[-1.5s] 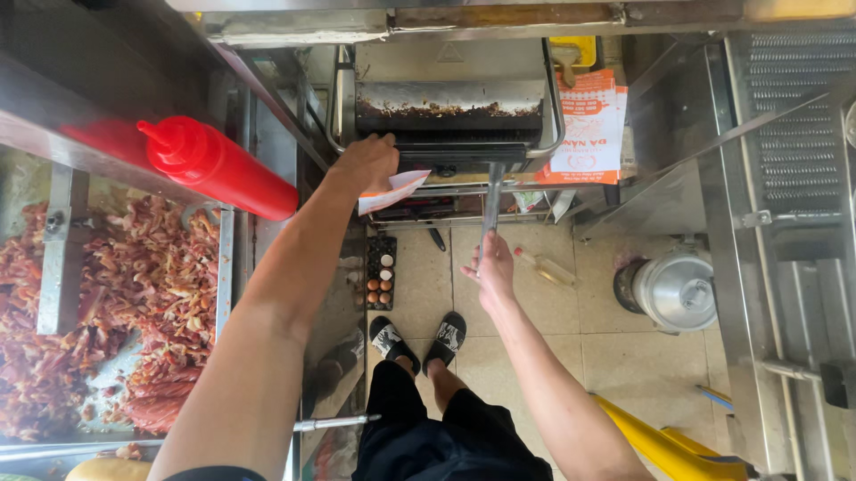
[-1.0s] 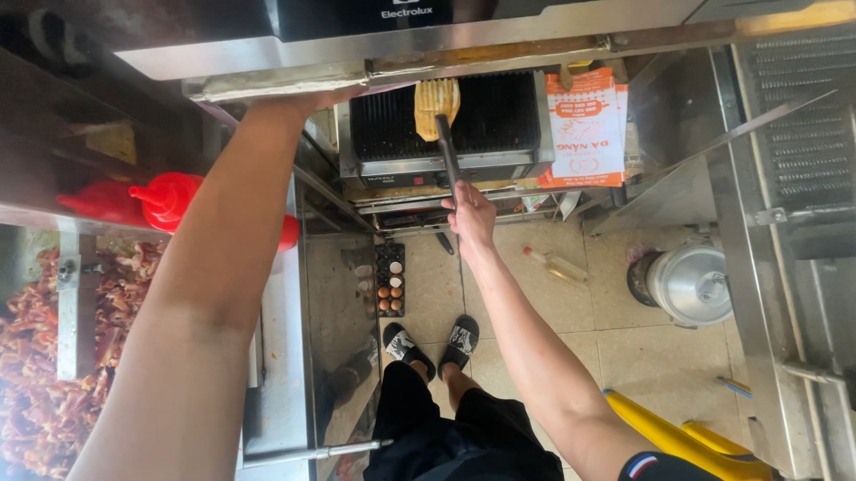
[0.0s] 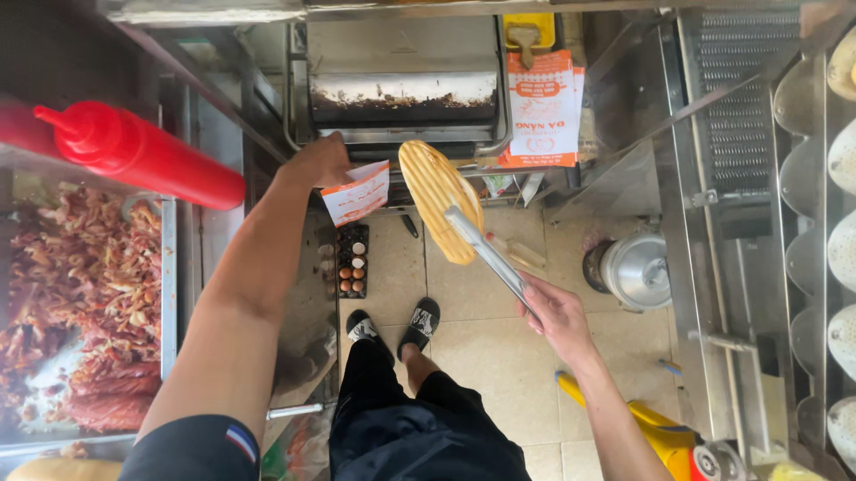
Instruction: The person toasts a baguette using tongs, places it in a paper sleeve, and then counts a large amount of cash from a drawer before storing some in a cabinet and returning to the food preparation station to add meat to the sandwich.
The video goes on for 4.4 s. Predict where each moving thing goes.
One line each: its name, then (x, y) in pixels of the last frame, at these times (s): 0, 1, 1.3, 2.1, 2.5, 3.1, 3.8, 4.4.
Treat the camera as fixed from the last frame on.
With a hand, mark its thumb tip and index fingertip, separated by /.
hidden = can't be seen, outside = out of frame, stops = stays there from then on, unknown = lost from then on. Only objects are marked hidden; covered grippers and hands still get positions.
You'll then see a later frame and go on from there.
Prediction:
metal tongs: (494, 262) outside outside (94, 373) stops
toasted baguette: (440, 200) outside outside outside outside hidden hidden hidden
orange and white paper sleeve: (356, 194) outside outside outside outside outside outside (13, 371)
sandwich press lid: (401, 73) (386, 141) (386, 141) (386, 141) (386, 141) (386, 141) hidden hidden
left hand: (351, 184)/(340, 173) outside outside outside outside outside outside outside
right hand: (527, 291)/(516, 275) (212, 469)/(198, 437) outside/(121, 477) (110, 425)/(127, 409) outside outside outside outside

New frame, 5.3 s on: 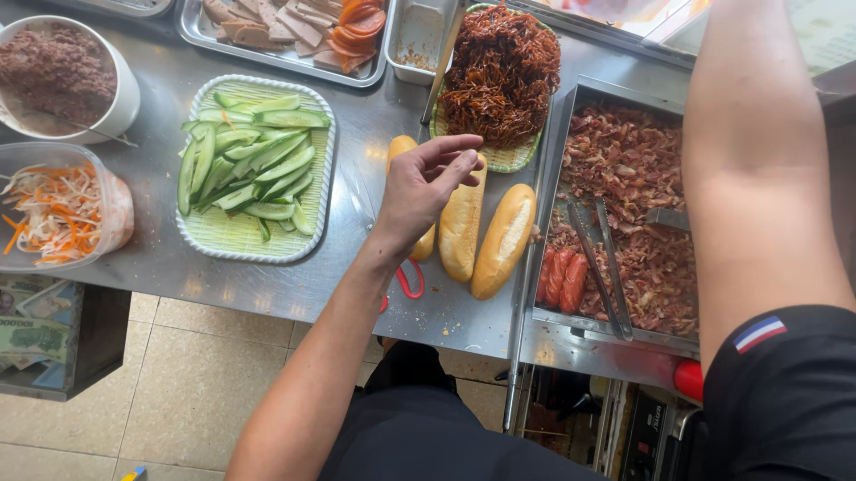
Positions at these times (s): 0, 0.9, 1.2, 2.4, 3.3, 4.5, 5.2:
left hand: (469, 156)/(478, 139) (484, 190)/(490, 174) (446, 218)/(453, 201) outside outside outside outside

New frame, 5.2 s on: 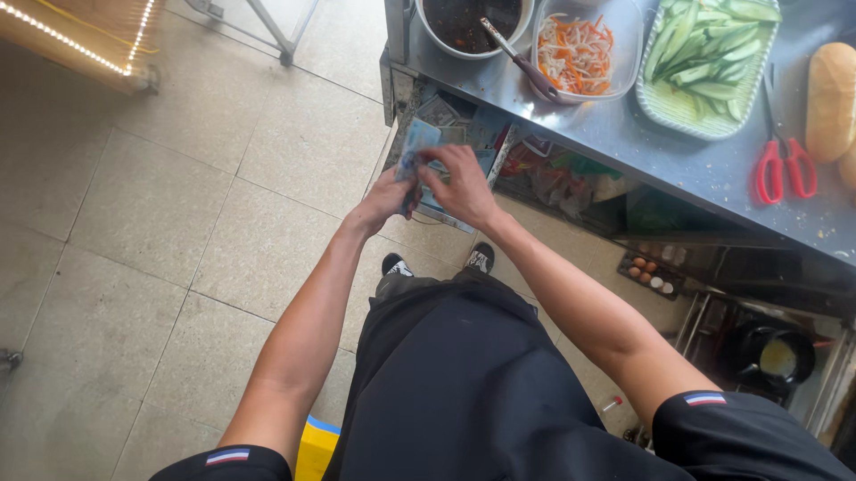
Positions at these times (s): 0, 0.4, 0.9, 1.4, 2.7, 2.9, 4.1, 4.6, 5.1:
stack of banknotes: (417, 150) (405, 215) (383, 185) (408, 169) (420, 153) (420, 161) (402, 166) (425, 163) (386, 167)
left hand: (416, 177)/(426, 173) (402, 221)/(411, 222) (384, 184)/(399, 186) (401, 168)/(409, 171) (432, 166)/(433, 166) (424, 170)/(430, 165) (400, 157)/(417, 179) (414, 153)/(437, 161) (381, 161)/(401, 157)
right hand: (423, 171)/(426, 152) (449, 173)/(434, 156) (475, 144)/(474, 133) (431, 164)/(429, 163) (426, 139)/(442, 158) (418, 145)/(437, 158) (479, 152)/(482, 142) (424, 159)/(456, 116) (463, 194)/(473, 181)

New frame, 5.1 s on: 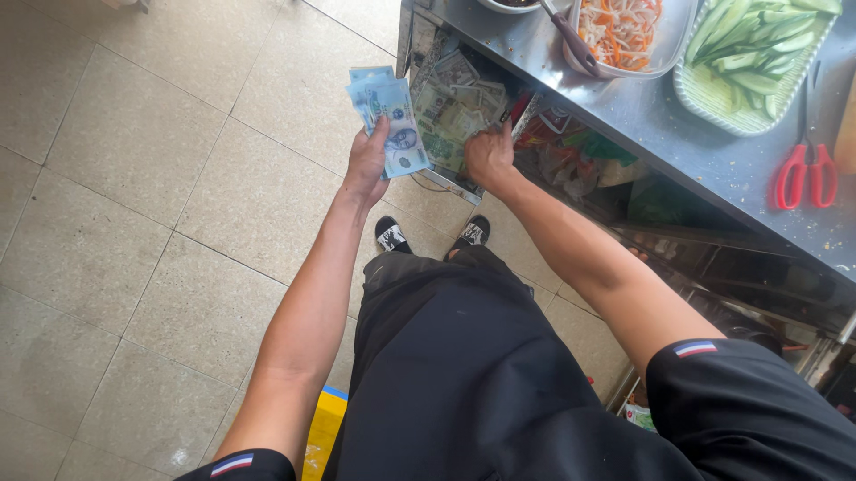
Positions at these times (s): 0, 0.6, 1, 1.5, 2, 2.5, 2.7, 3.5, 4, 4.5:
stack of banknotes: (388, 123) (376, 124) (376, 133) (391, 119) (416, 124) (369, 127) (372, 134) (393, 111) (411, 126) (366, 143)
left hand: (382, 115)/(405, 113) (372, 117)/(395, 116) (367, 123)/(396, 126) (386, 114)/(405, 113) (409, 118)/(433, 120) (374, 122)/(394, 126) (373, 131)/(394, 133) (396, 104)/(416, 116) (431, 143)/(427, 146) (372, 144)/(384, 134)
right hand: (467, 162)/(479, 150) (447, 171)/(468, 148) (450, 160)/(456, 133) (485, 106)/(494, 102) (438, 109)/(447, 150) (454, 132)/(449, 124) (457, 145)/(454, 122) (451, 131)/(462, 157) (428, 111)/(444, 140) (454, 176)/(444, 171)

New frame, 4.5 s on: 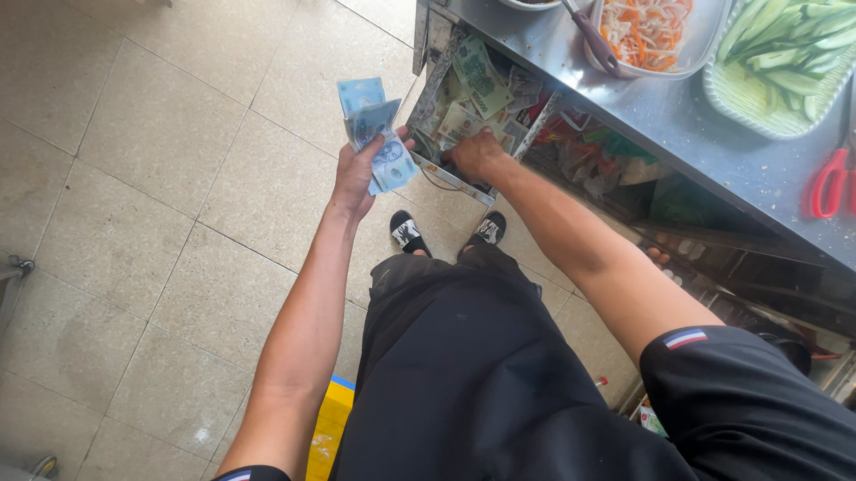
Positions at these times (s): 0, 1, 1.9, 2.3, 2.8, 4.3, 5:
stack of banknotes: (374, 134) (407, 123) (399, 116) (389, 130) (387, 131) (434, 113) (456, 124)
left hand: (381, 134)/(392, 124) (417, 124)/(423, 120) (423, 117)/(420, 113) (393, 123)/(406, 120) (396, 127)/(409, 129) (440, 110)/(445, 103) (452, 121)/(461, 114)
right hand: (464, 168)/(453, 162) (440, 118)/(439, 126) (438, 120)/(424, 104) (419, 128)/(412, 119) (485, 139)/(484, 135) (452, 103)/(459, 87) (492, 128)/(484, 122)

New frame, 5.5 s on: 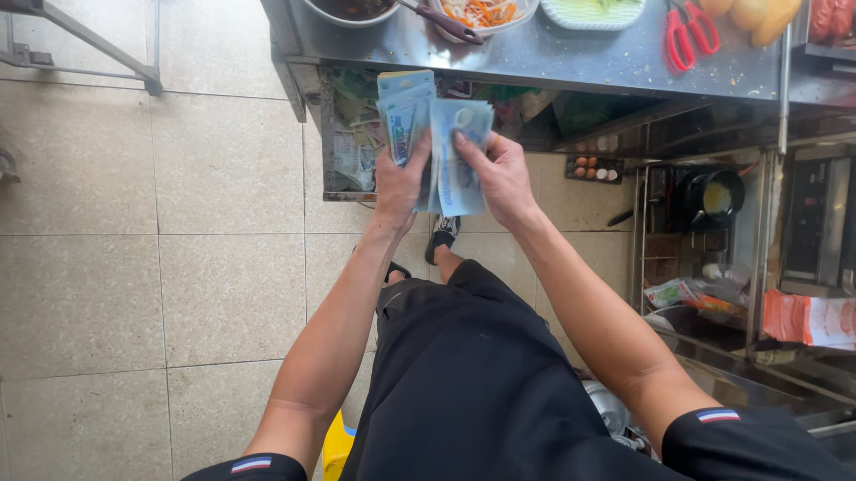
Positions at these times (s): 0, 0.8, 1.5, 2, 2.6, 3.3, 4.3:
stack of banknotes: (432, 143) (506, 124) (502, 117) (520, 116) (521, 118) (519, 117) (513, 119)
left hand: (425, 139)/(436, 134) (488, 119)/(497, 116) (495, 111)/(495, 103) (504, 111)/(508, 104) (513, 116)/(512, 107) (505, 119)/(507, 107) (513, 118)/(509, 102)
right hand: (462, 137)/(453, 135) (542, 116)/(526, 118) (529, 103)/(513, 104) (553, 101)/(533, 101) (556, 106)/(538, 105) (557, 103)/(537, 107) (546, 110)/(527, 113)

